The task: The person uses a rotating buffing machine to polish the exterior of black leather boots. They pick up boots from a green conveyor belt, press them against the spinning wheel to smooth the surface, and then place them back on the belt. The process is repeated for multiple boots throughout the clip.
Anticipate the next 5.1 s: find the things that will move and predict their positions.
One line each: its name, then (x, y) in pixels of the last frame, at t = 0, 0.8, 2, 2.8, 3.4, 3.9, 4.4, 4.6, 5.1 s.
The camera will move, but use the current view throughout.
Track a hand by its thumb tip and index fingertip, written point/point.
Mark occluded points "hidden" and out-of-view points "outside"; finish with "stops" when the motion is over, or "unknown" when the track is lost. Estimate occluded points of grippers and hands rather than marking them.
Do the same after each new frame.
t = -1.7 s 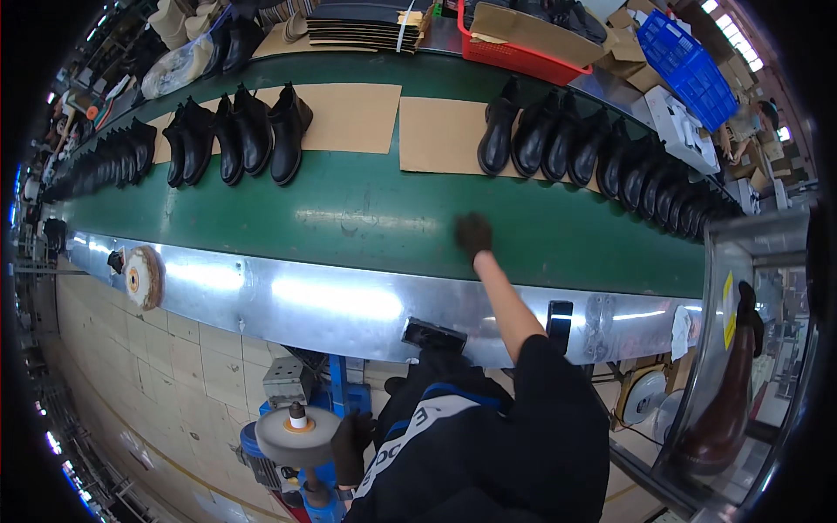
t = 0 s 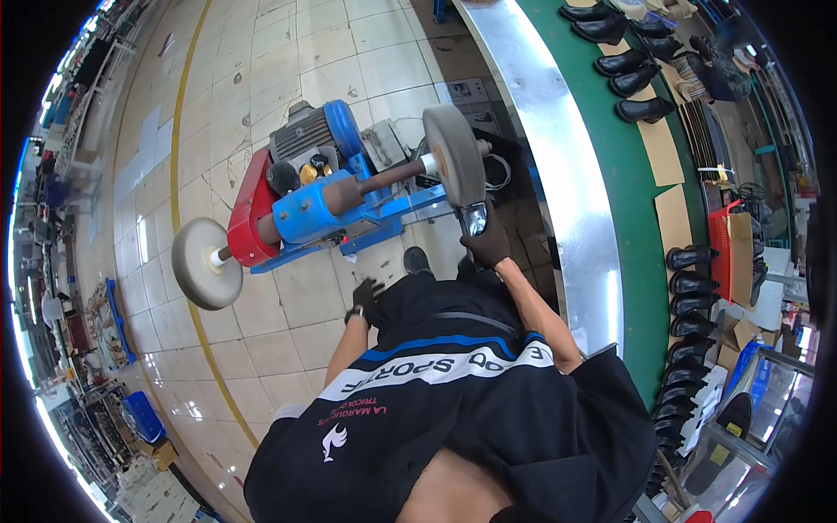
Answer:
black polishing compound block: (475, 220) (480, 220) (602, 273) stops
black leather ankle boot: (643, 110) (643, 110) (643, 110) (661, 127) (599, 191) (511, 267) (491, 237) (496, 257) (497, 241)
left hand: (367, 276)/(374, 275) (382, 309)/(377, 301) (386, 250)/(387, 257) (529, 139)/(517, 110) (532, 121)/(566, 127) (468, 216)/(490, 223) (460, 197)/(473, 191) (458, 205)/(476, 206) (477, 221)/(479, 204)
right hand: (464, 240)/(489, 195) (472, 239)/(495, 197) (597, 234)/(606, 225) (682, 130)/(683, 134) (623, 271)/(673, 228) (522, 295)/(513, 290) (496, 231)/(487, 229) (500, 277)/(497, 268) (496, 246)/(493, 245)

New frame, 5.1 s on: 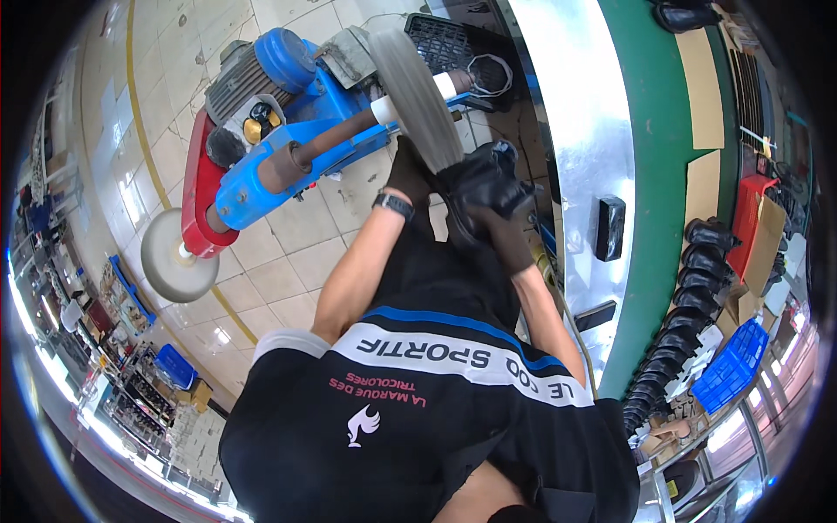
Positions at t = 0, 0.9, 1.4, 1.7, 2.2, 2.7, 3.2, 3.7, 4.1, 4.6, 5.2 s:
black leather ankle boot: (479, 194) (458, 228) (447, 220) (443, 209) (492, 201) (459, 174) (505, 177) (456, 209) (433, 199) (482, 188) (440, 187)
left hand: (452, 164)/(455, 140) (418, 153)/(445, 155) unknown
right hand: (474, 211)/(473, 200) (462, 276)/(477, 212) (466, 251)/(456, 202) (468, 234)/(454, 193) (495, 240)/(500, 213) (476, 172)/(468, 177) (502, 197)/(508, 184) (470, 256)/(478, 210) (465, 216)/(447, 192) (481, 219)/(500, 192) (486, 179)/(473, 183)

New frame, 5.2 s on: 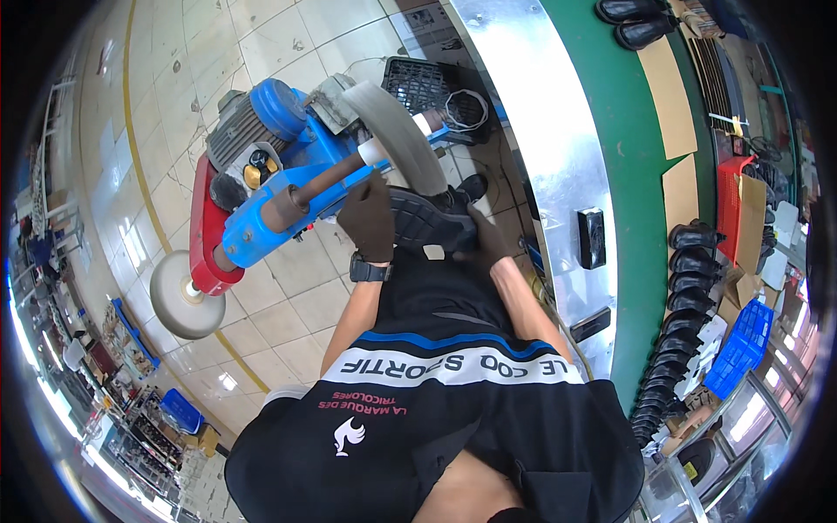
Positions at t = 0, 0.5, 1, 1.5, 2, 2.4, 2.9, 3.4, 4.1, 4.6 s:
black leather ankle boot: (426, 218) (433, 231) (447, 228) (443, 226) (452, 214) (431, 232) (449, 228) (461, 243) (456, 234) (448, 237)
left hand: (378, 180)/(378, 185) (506, 199)/(499, 199) (403, 204)/(407, 199) (410, 172)/(422, 175) (404, 176)/(416, 177) (384, 202)/(401, 208) (396, 204)/(428, 196) (424, 189)/(437, 181) (417, 185)/(434, 178) (400, 190)/(429, 196)
right hand: (469, 207)/(457, 213) (434, 212)/(425, 200) (458, 214)/(440, 218) (455, 205)/(440, 209) (432, 268)/(477, 216) (430, 296)/(463, 231) (457, 280)/(467, 226) (470, 267)/(474, 227) (485, 235)/(478, 221) (470, 246)/(474, 217)

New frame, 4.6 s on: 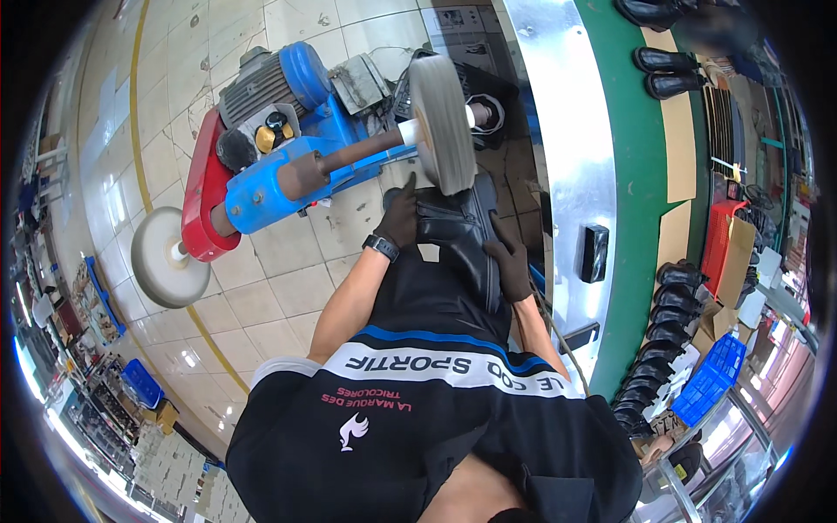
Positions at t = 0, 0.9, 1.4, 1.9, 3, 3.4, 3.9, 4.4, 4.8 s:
black leather ankle boot: (464, 233) (431, 180) (508, 251) (636, 272) (534, 279) (509, 250) (488, 231) (488, 213) (487, 215)
left hand: (421, 179)/(449, 189) (402, 159)/(404, 164) (475, 218)/(486, 217) (703, 225)/(715, 166) (551, 207)/(559, 185) (427, 203)/(448, 203) (431, 159)/(450, 157) (438, 158)/(455, 152) (451, 174)/(457, 159)
right hand: (489, 244)/(493, 217) (450, 162)/(443, 169) (565, 258)/(549, 237) (679, 324)/(649, 271) (597, 263)/(565, 243) (537, 278)/(528, 260) (481, 246)/(484, 235) (473, 236)/(483, 223) (462, 239)/(480, 215)

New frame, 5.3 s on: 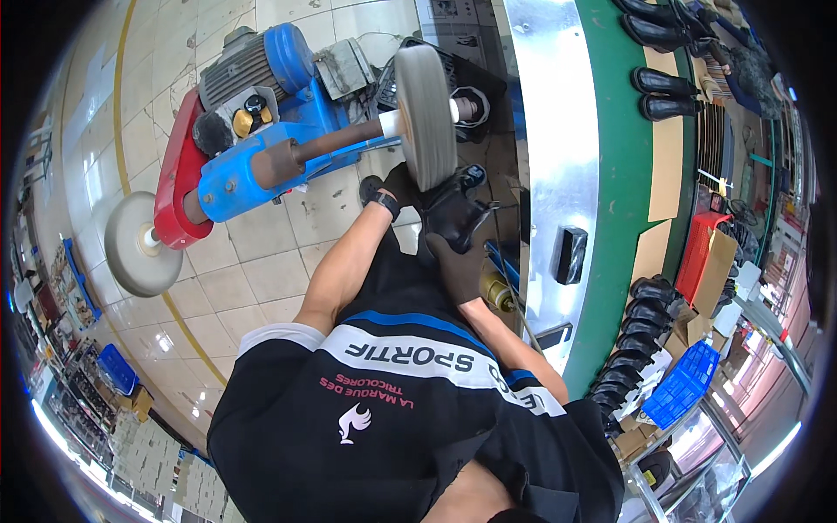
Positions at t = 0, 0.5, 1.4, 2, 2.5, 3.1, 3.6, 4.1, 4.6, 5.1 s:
black leather ankle boot: (451, 212) (420, 227) (466, 221) (511, 261) (460, 249) (621, 289) (704, 267) (667, 267) (655, 280) (655, 280)
left hand: (433, 190)/(436, 168) (455, 214)/(465, 188) (403, 146)/(428, 146) (488, 217)/(493, 192) (447, 194)/(457, 188) (666, 206)/(674, 215) (683, 253)/(683, 231) (624, 247)/(633, 244) (551, 195)/(542, 181) (516, 191)/(506, 179)
right hand: (433, 239)/(446, 222) (448, 263)/(422, 220) (447, 250)/(460, 232) (509, 321)/(531, 267) (453, 312)/(476, 265) (609, 320)/(624, 297) (697, 282)/(707, 278) (663, 258)/(660, 263) (640, 189)/(648, 202) (658, 97)/(669, 122)

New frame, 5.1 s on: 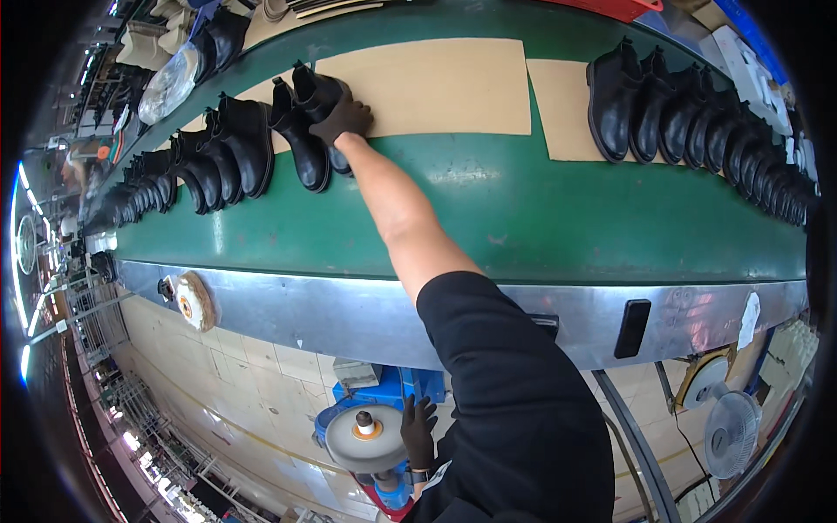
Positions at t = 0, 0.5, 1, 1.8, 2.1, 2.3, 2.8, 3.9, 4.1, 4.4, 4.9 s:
black leather ankle boot: (327, 115) (396, 336) (449, 502) (444, 437) (435, 409) (450, 427) (431, 462) (440, 420) (448, 443) (436, 451) (433, 428)
left hand: (423, 407)/(421, 395) (370, 377)/(394, 345) (409, 457)/(431, 452) (403, 418)/(408, 404) (398, 396)/(395, 386) (412, 417)/(404, 400) (408, 426)/(418, 414) (406, 404)/(409, 390) (413, 413)/(421, 395) (425, 408)/(430, 390) (435, 398)/(428, 389)
right hand: (318, 127)/(352, 84) (394, 382)/(386, 321) (485, 507)/(425, 497) (459, 440)/(460, 432) (446, 411)/(444, 406) (474, 427)/(471, 414) (454, 464)/(424, 453) (451, 425)/(452, 416) (465, 465)/(453, 438) (455, 466)/(421, 452) (449, 451)/(437, 434)

